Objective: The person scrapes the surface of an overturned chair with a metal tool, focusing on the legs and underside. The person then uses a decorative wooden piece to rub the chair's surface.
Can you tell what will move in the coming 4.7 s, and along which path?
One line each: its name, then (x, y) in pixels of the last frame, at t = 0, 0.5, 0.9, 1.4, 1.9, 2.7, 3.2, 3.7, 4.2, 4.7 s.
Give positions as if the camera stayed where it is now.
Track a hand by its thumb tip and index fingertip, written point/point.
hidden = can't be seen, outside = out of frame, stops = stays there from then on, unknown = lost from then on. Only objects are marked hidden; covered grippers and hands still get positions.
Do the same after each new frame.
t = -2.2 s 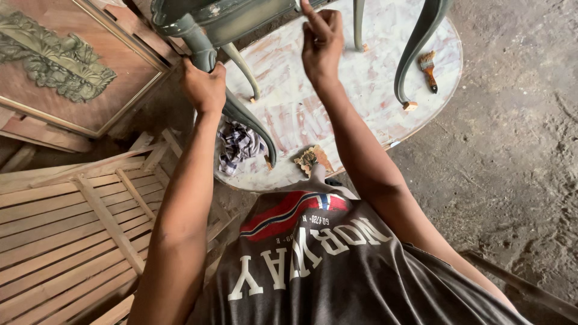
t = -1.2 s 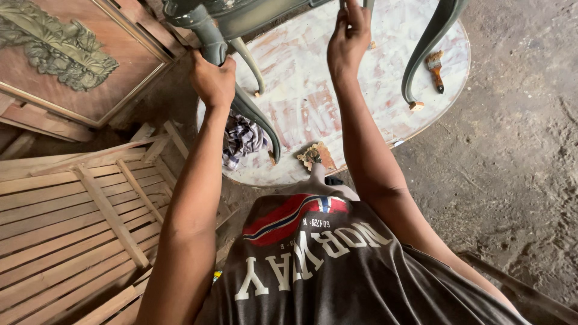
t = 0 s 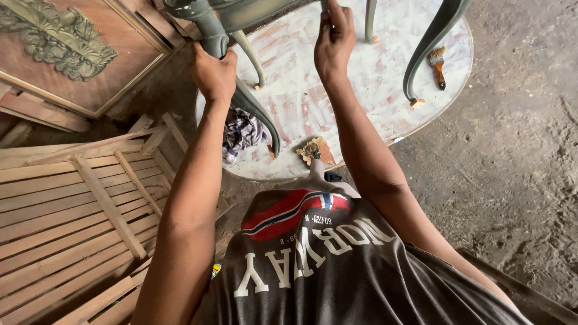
thin metal scraper knife: (324, 5) (317, 21) hidden hidden hidden hidden hidden (315, 10) (318, 13) (311, 14)
right hand: (327, 16)/outside (314, 19)/(317, 14) (318, 19)/(320, 10) (337, 15)/(338, 9) (327, 9)/(328, 1) (337, 4)/outside (338, 12)/(337, 8) (315, 22)/(316, 5) (316, 17)/outside (304, 28)/(305, 16)

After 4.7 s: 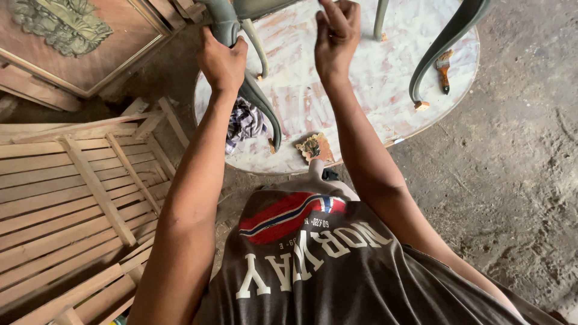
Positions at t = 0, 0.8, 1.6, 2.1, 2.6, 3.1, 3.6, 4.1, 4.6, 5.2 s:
thin metal scraper knife: (330, 1) (319, 2) (316, 5) (287, 2) (266, 3) (259, 7) outside outside outside outside
right hand: (320, 15)/(322, 2) (321, 9)/(320, 6) (316, 16)/outside (285, 25)/(283, 1) (279, 31)/(271, 6) (272, 35)/(263, 13) (301, 18)/outside (320, 15)/outside (340, 10)/outside (318, 21)/outside

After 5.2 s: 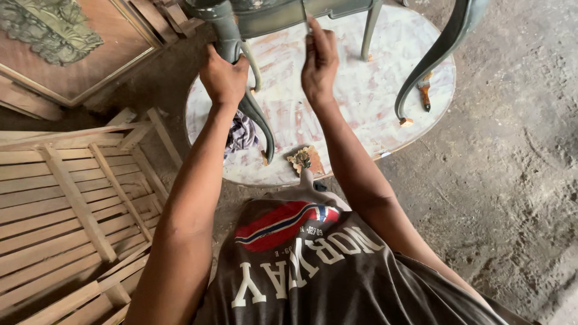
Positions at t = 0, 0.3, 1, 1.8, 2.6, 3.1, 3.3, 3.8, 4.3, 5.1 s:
thin metal scraper knife: (305, 16) (321, 14) (360, 7) (327, 11) (275, 18) (288, 15) (276, 19) (267, 23) (270, 22) (244, 27)
left hand: (244, 55)/(223, 51) (245, 56)/(222, 51) (241, 56)/(222, 52) (244, 54)/(222, 48) (247, 52)/(229, 45) (247, 52)/(229, 45) (247, 51)/(230, 44) (247, 48)/(228, 42) (249, 49)/(228, 43) (249, 42)/(227, 45)
right hand: (312, 41)/(311, 21) (325, 41)/(324, 21) (359, 20)/(361, 2) (325, 34)/(326, 11) (280, 36)/(277, 15) (299, 41)/(291, 15) (284, 41)/(280, 18) (281, 45)/(273, 23) (283, 41)/(272, 19) (250, 46)/(244, 23)

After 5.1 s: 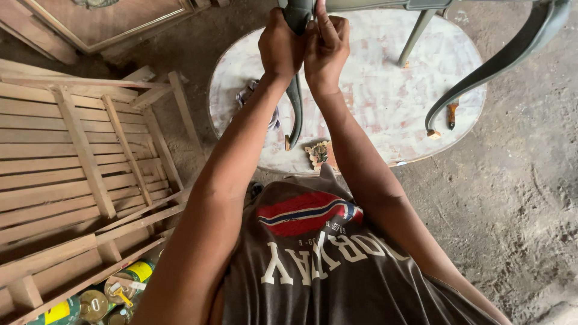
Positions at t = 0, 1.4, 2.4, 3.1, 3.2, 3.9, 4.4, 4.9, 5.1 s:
thin metal scraper knife: (316, 6) (335, 11) (315, 13) (323, 14) (331, 17) (325, 18) (321, 16) (318, 16) (316, 13)
left hand: (311, 24)/(288, 21) (305, 32)/(288, 21) (306, 30)/(288, 22) (306, 34)/(289, 22) (307, 35)/(288, 21) (306, 35)/(290, 24) (307, 33)/(288, 10) (305, 34)/(286, 15) (303, 35)/(285, 21)
right hand: (315, 27)/(320, 1) (336, 25)/(337, 9) (320, 23)/(321, 4) (327, 27)/(327, 9) (332, 24)/(332, 8) (331, 36)/(330, 11) (327, 40)/(322, 13) stops

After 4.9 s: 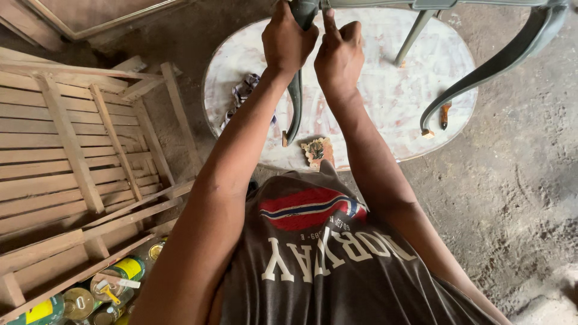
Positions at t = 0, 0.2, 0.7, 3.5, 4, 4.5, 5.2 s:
thin metal scraper knife: (324, 6) (323, 3) hidden (329, 160) (322, 155) (368, 135) (482, 47)
right hand: (330, 36)/(326, 7) (328, 34)/(326, 3) (335, 33)/(331, 6) (331, 169)/(330, 163) (326, 161)/(324, 156) (373, 147)/(371, 139) (475, 71)/(486, 55)

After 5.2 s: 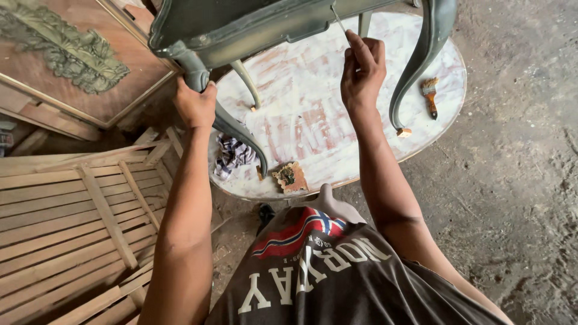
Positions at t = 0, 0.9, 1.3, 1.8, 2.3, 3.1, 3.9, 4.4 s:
thin metal scraper knife: (341, 25) (348, 15) (327, 23) (301, 30) (316, 27) (339, 23) (335, 26) hidden
right hand: (353, 50)/(348, 32) (356, 28)/(355, 7) (328, 38)/(330, 17) (312, 46)/(308, 25) (319, 39)/(320, 18) (336, 34)/(335, 15) (342, 38)/(343, 19) (350, 34)/(352, 13)

